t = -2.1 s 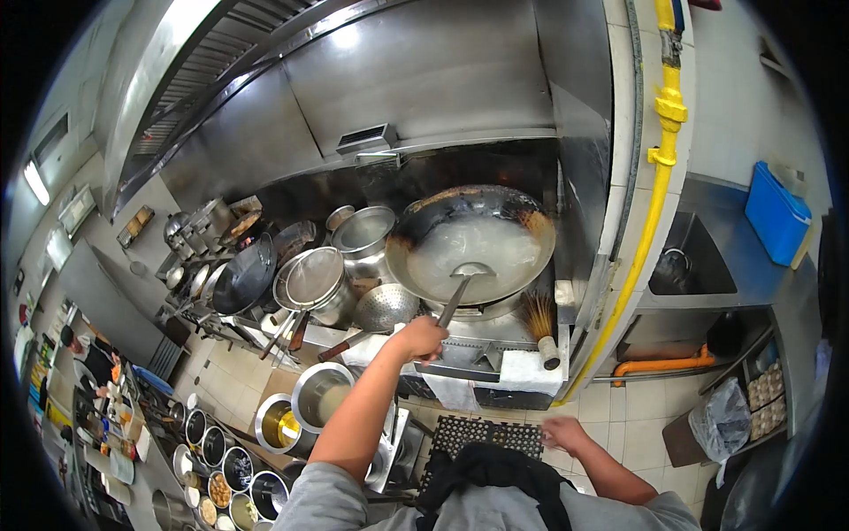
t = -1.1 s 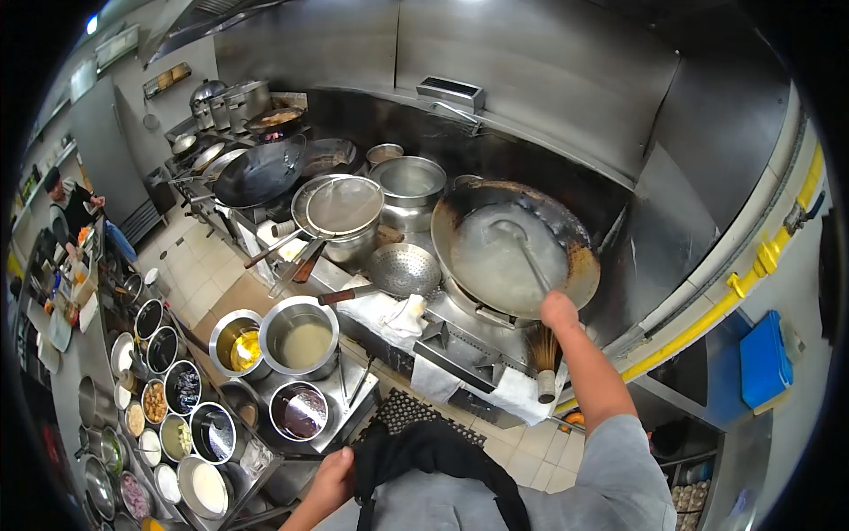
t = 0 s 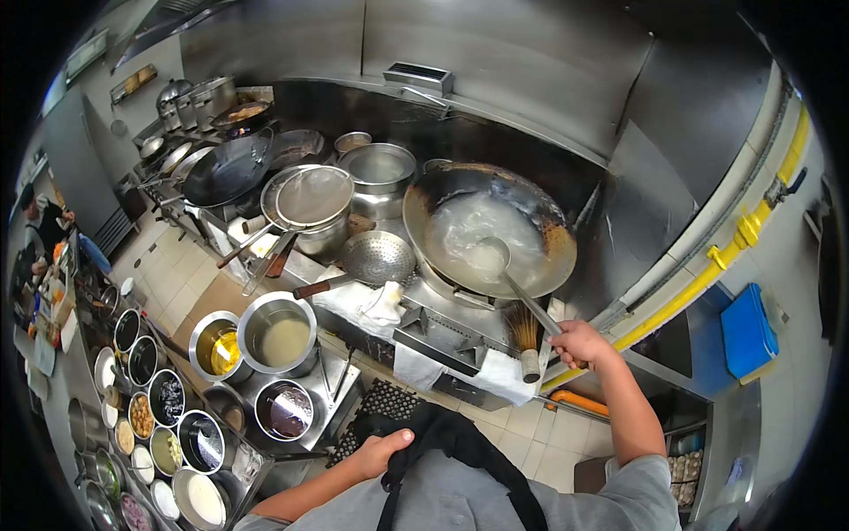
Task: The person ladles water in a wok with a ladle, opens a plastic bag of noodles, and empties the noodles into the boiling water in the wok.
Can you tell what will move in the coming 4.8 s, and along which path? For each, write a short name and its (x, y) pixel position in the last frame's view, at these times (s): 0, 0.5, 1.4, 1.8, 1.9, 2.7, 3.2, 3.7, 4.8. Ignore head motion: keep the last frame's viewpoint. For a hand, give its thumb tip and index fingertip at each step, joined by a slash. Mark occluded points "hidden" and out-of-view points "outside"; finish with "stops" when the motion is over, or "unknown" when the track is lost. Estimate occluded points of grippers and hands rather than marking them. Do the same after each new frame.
long-handled steel ladle: (515, 287) (509, 280) (506, 232) (495, 250) (493, 255) (521, 292) (501, 251) (517, 232) (547, 189)
left hand: (406, 429)/(422, 446) (407, 423)/(421, 442) (374, 412)/(385, 431) (383, 417)/(396, 436) (387, 418)/(400, 439) (412, 423)/(424, 444) (388, 415)/(403, 432) (379, 415)/(392, 430) (387, 428)/(400, 445)
right hand: (553, 337)/(553, 342) (557, 343)/(553, 321) (523, 273)/(525, 267) (522, 305)/(522, 293) (523, 314)/(522, 297) (574, 355)/(573, 329) (534, 299)/(533, 282) (537, 273)/(537, 269) (583, 250)/(588, 254)

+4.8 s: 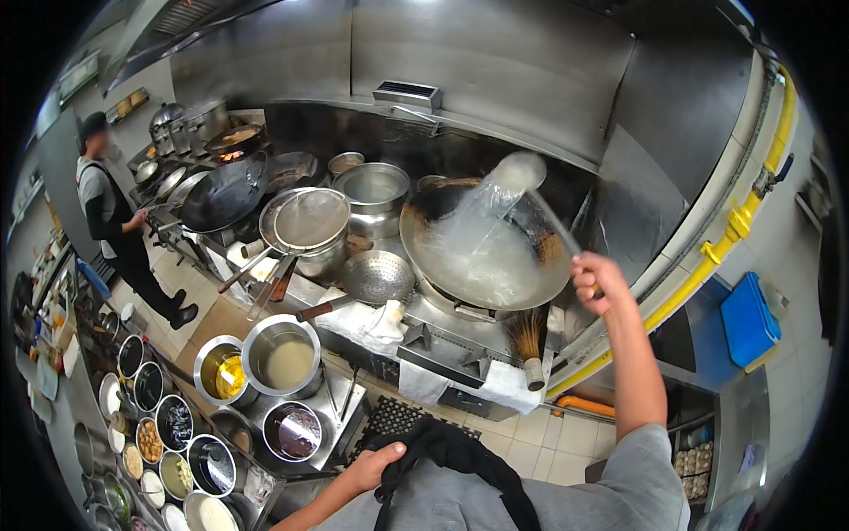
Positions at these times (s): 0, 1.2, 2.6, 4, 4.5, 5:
long-handled steel ladle: (540, 202) (522, 283) (540, 264) (546, 225) (488, 254) (556, 175)
left hand: (398, 443)/(411, 459) (402, 431)/(415, 449) (408, 427)/(420, 449) (407, 425)/(419, 444) (403, 428)/(414, 443) (412, 425)/(422, 448)
right hand: (578, 258)/(584, 262) (544, 308)/(540, 309) (550, 314)/(550, 313) (558, 276)/(559, 270) (516, 275)/(506, 279) (580, 228)/(585, 231)

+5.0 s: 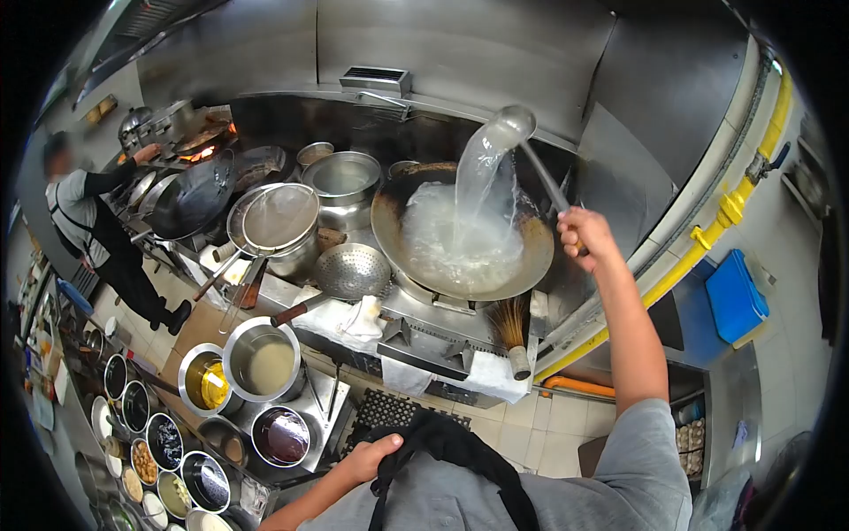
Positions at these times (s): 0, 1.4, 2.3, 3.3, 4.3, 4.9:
long-handled steel ladle: (535, 159) (539, 216) (523, 242) (539, 150) (479, 248) (483, 250)
left hand: (395, 433)/(408, 454) (395, 437)/(407, 457) (388, 438)/(403, 458) (389, 440)/(402, 458) (369, 440)/(388, 455) (388, 440)/(404, 458)
right hand: (563, 215)/(568, 219) (582, 272)/(580, 272) (542, 295)/(543, 291) (569, 214)/(570, 213) (486, 270)/(489, 276) (526, 278)/(518, 282)

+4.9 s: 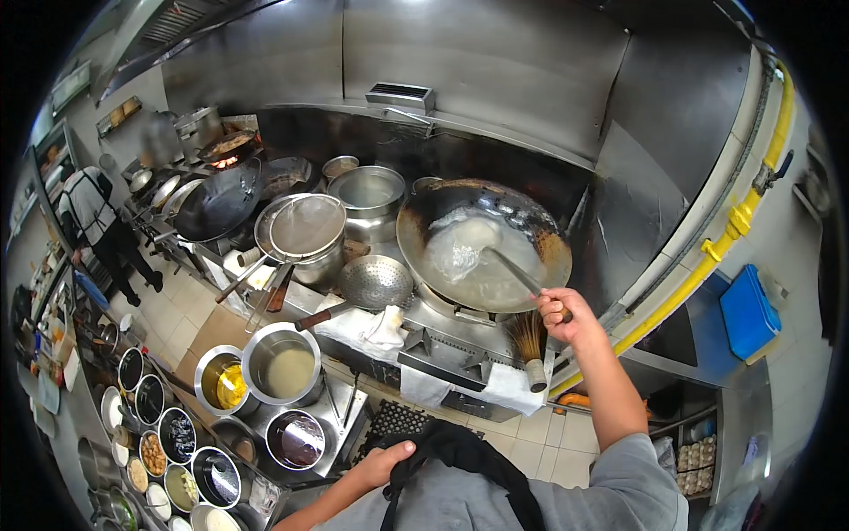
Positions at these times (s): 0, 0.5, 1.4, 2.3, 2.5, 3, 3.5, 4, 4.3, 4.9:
long-handled steel ladle: (505, 263) (567, 226) (531, 315) (484, 247) (489, 247) (505, 280) (546, 318) (565, 325) (519, 299) (482, 243)
left hand: (408, 440)/(422, 460) (438, 452)/(449, 469) (444, 463)/(453, 480) (366, 467)/(390, 478) (372, 472)/(395, 485) (415, 489)/(427, 504) (456, 508)/(464, 522) (476, 515)/(483, 525) (462, 506)/(467, 515) (377, 473)/(389, 487)
right hand: (545, 290)/(538, 294) (591, 284)/(590, 276) (589, 367)/(585, 348) (511, 285)/(512, 282) (513, 288)/(514, 286) (535, 329)/(536, 325) (582, 361)/(579, 354) (614, 356)/(608, 349) (559, 338)/(554, 331) (501, 282)/(502, 281)

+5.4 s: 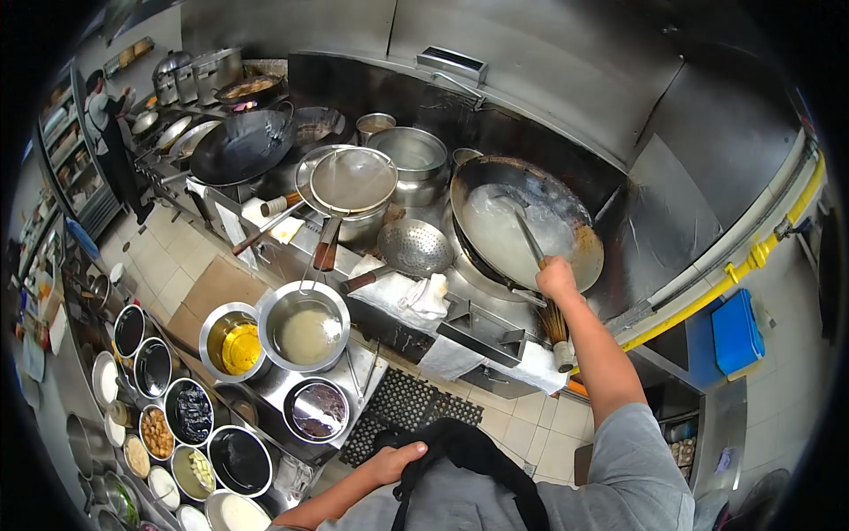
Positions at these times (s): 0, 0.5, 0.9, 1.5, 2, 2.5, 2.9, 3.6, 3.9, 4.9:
long-handled steel ladle: (525, 228) (533, 261) (584, 299) (564, 259) (559, 227) (567, 257) (594, 292) (589, 287) (570, 266) (580, 252)
left hand: (417, 441)/(432, 456) (461, 440)/(467, 455) (487, 437)/(490, 454) (483, 438)/(486, 452) (477, 437)/(480, 452) (500, 436)/(501, 455) (506, 437)/(508, 454) (519, 425)/(520, 446) (501, 432)/(504, 445) (489, 438)/(489, 455)
right hand: (546, 272)/(544, 267) (570, 318)/(565, 301) (618, 354)/(615, 332) (585, 310)/(583, 294) (578, 268)/(574, 263) (589, 307)/(585, 296) (624, 347)/(619, 330) (622, 341)/(620, 323) (598, 314)/(595, 297) (582, 299)/(579, 300)

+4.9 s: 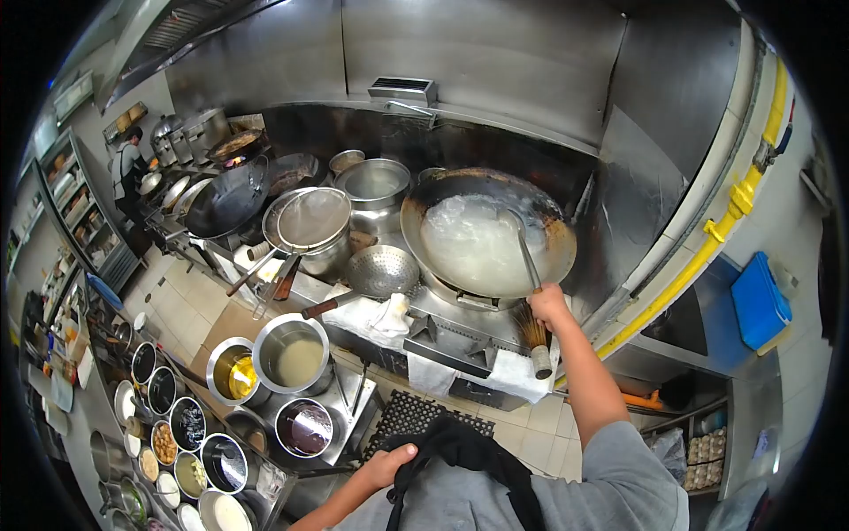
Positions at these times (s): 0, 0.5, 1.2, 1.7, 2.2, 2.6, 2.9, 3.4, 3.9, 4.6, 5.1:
long-handled steel ladle: (524, 247) (501, 284) (529, 296) (503, 255) (504, 228) (525, 252) (535, 278) (517, 294) (493, 247) (514, 256) (499, 285)
left hand: (409, 445)/(421, 463) (410, 445)/(423, 462) (441, 437)/(451, 458) (408, 442)/(422, 461) (406, 448)/(416, 462) (417, 447)/(429, 466) (429, 446)/(439, 467) (427, 444)/(439, 464) (403, 442)/(418, 460) (398, 442)/(412, 457) (411, 442)/(422, 461)
right hand: (534, 297)/(533, 298) (536, 314)/(536, 317) (585, 350)/(586, 331) (534, 304)/(532, 289) (527, 268)/(526, 262) (552, 300)/(551, 289) (574, 325)/(570, 309) (574, 346)/(570, 324) (525, 286)/(525, 281) (529, 287)/(532, 292) (543, 311)/(551, 317)

